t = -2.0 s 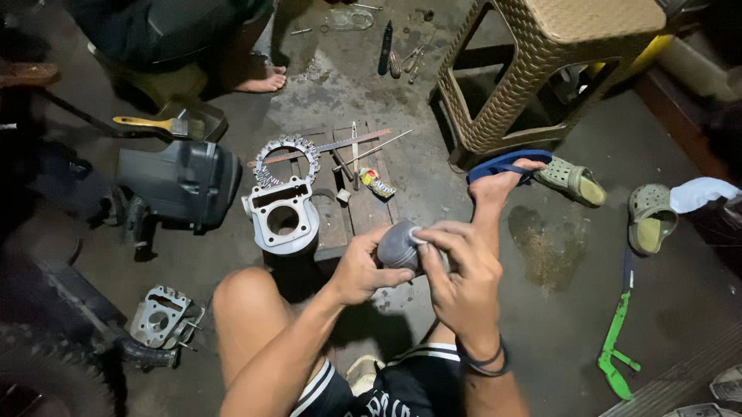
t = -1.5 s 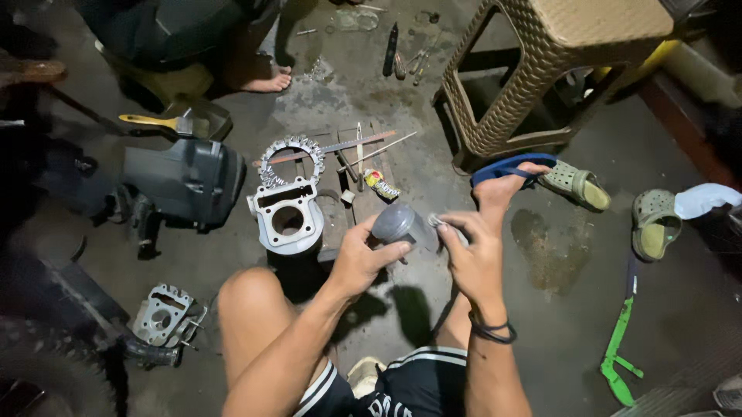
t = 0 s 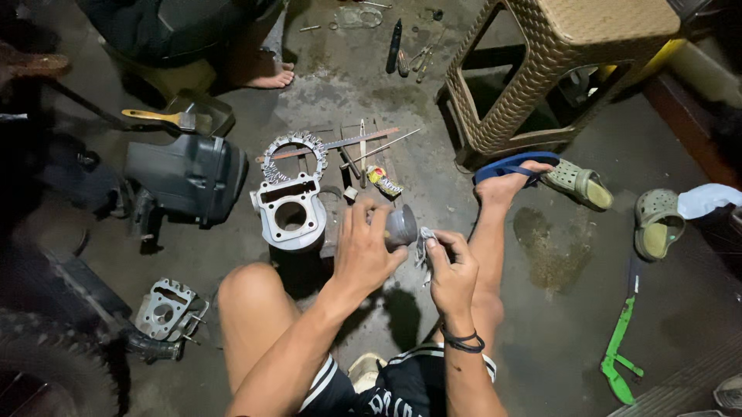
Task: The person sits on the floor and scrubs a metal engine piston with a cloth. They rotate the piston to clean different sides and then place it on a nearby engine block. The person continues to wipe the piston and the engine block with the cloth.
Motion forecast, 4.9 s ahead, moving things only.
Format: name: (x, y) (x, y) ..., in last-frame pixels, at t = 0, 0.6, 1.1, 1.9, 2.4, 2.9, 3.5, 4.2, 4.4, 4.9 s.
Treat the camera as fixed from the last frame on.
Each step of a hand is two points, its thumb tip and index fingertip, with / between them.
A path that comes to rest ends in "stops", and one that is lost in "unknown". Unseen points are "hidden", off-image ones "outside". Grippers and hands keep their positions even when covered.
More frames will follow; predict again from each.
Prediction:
grey metal piston: (399, 226) (419, 246) (419, 247) (424, 248) (410, 239) (410, 243) (418, 246) stops
small grey-white cloth: (425, 246) (440, 266) (435, 279) (436, 283) (439, 246) (441, 245) (449, 246) (433, 274) (447, 232) (448, 253)
left hand: (397, 248)/(390, 209) (421, 266)/(417, 225) (430, 264)/(414, 216) (425, 274)/(423, 217) (427, 256)/(396, 224) (429, 254)/(396, 234) (430, 260)/(402, 241) (406, 257)/(407, 241) (420, 267)/(417, 241) (430, 265)/(419, 246)
right hand: (431, 240)/(430, 235) (445, 245)/(441, 240) (435, 246)/(434, 249) (439, 251)/(440, 253) (445, 253)/(444, 245) (438, 247)/(442, 249) (446, 244)/(447, 239) (426, 264)/(418, 255) (452, 230)/(446, 226) (438, 243)/(434, 238)

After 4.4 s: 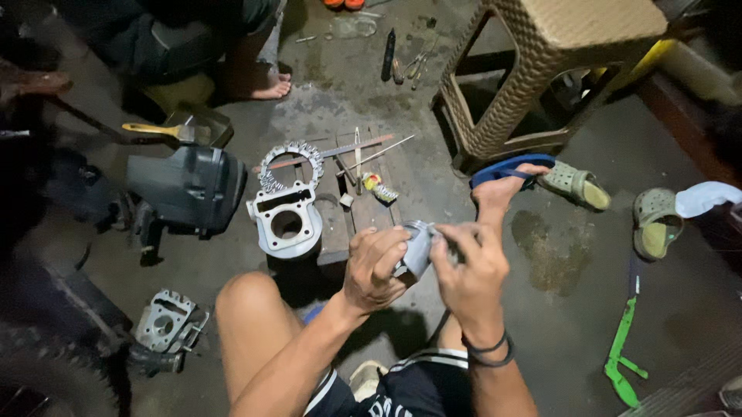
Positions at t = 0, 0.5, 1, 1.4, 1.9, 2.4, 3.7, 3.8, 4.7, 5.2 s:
grey metal piston: (413, 249) (414, 249) (419, 248) (418, 249) (412, 245) (398, 245) (399, 242) stops
small grey-white cloth: (437, 236) (440, 257) (418, 281) (441, 264) (425, 279) (426, 253) (429, 243) (428, 244) (438, 263) (425, 257)
left hand: (412, 271)/(408, 246) (423, 269)/(411, 251) (404, 254)/(409, 248) (410, 284)/(408, 249) (418, 258)/(394, 238) (413, 258)/(379, 220) (416, 259)/(379, 221) (414, 258)/(377, 221) (399, 259)/(390, 213) (402, 258)/(391, 213)
right hand: (442, 234)/(437, 230) (430, 248)/(426, 243) (414, 269)/(408, 265) (430, 249)/(425, 249) (415, 265)/(410, 261) (429, 249)/(423, 243) (431, 250)/(428, 240) (432, 249)/(427, 242) (444, 270)/(442, 263) (433, 261)/(430, 256)

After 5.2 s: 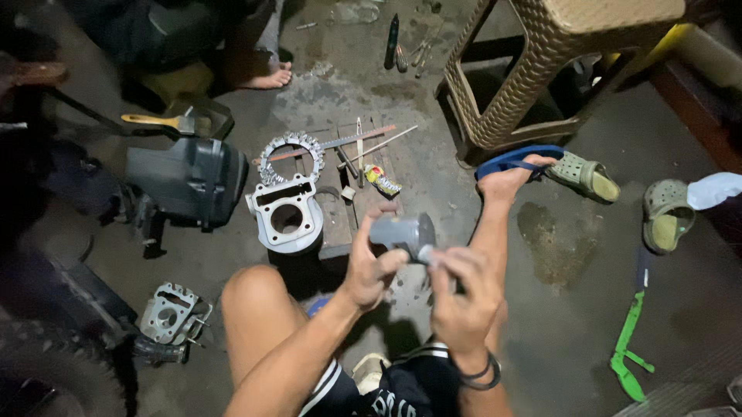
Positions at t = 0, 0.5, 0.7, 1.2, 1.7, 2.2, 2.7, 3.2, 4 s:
grey metal piston: (401, 235) (397, 221) (401, 225) (396, 218) (387, 214) stops
small grey-white cloth: (428, 255) (421, 260) (424, 267) (426, 231) (413, 221) (398, 210) (396, 201) (399, 194) (399, 209)
left hand: (404, 255)/(393, 208) (412, 236)/(373, 190) (418, 239)/(383, 194) (402, 236)/(381, 189) (396, 227)/(372, 189) (395, 231)/(377, 204) stops
right hand: (436, 258)/(433, 254) (421, 242)/(417, 245) (426, 239)/(425, 243) (428, 211)/(424, 212) (415, 212)/(418, 205) (397, 212)/(398, 210) (396, 202)/(397, 200) (394, 193)/(396, 190) (398, 207)/(399, 207)

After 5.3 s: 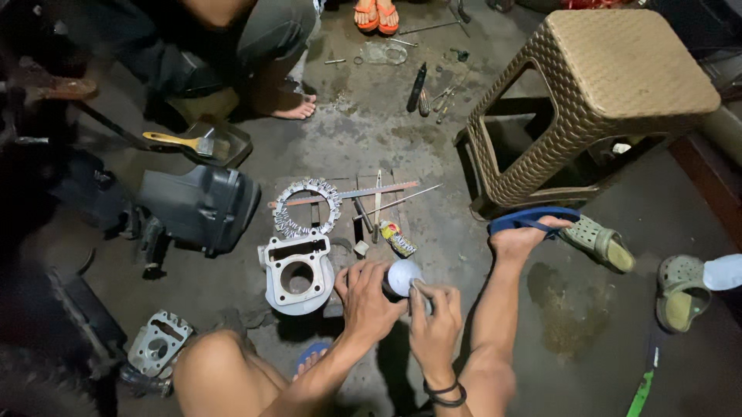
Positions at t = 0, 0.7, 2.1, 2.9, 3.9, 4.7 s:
small grey-white cloth: (416, 288) (418, 272) (420, 270) (407, 265) (408, 257) (416, 289)
right hand: (416, 290)/(416, 290) (414, 271)/(420, 272) (414, 268)/(418, 266) (409, 270)/(406, 263) (407, 258)/(411, 257) (420, 295)/(419, 279)

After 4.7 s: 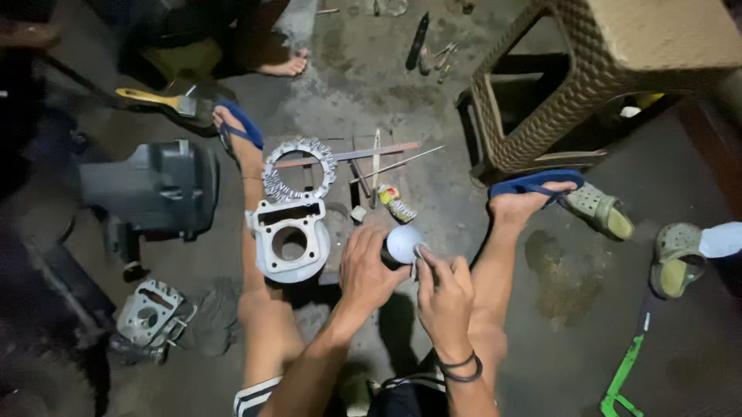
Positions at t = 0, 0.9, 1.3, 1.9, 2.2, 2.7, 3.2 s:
small grey-white cloth: (419, 257) (425, 246) (413, 228) (400, 260) (396, 259) (387, 257) (390, 254)
left hand: (406, 265)/(391, 234) (406, 266)/(388, 235) (403, 262)/(388, 230) (398, 257)/(388, 237) (393, 256)/(386, 234) (383, 254)/(387, 236) (396, 257)/(386, 237)
right hand: (422, 264)/(422, 247) (426, 249)/(430, 241) (414, 231)/(412, 220) (402, 267)/(401, 264) (393, 234)/(391, 229) (392, 264)/(391, 257) (393, 263)/(396, 257)

